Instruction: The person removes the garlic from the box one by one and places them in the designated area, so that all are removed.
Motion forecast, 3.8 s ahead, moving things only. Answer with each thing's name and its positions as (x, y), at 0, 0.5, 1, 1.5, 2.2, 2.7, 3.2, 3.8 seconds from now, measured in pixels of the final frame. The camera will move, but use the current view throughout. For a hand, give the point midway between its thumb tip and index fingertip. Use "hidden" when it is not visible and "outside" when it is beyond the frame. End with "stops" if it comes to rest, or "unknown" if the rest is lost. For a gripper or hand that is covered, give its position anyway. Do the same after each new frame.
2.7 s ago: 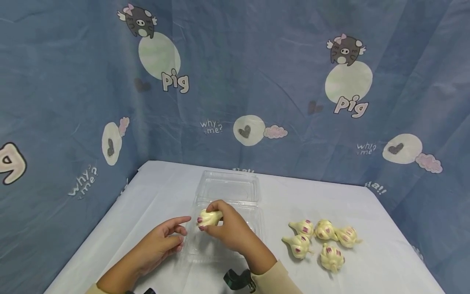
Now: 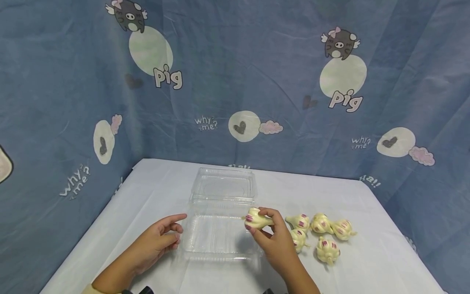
white garlic bulb with purple streaks: (256, 219) (265, 219) (275, 222) (283, 225) (295, 229) (308, 230) (317, 233) (333, 237)
right hand: (243, 221) (252, 222) (262, 224) (271, 226) (283, 230) (295, 229) (305, 232) (321, 234)

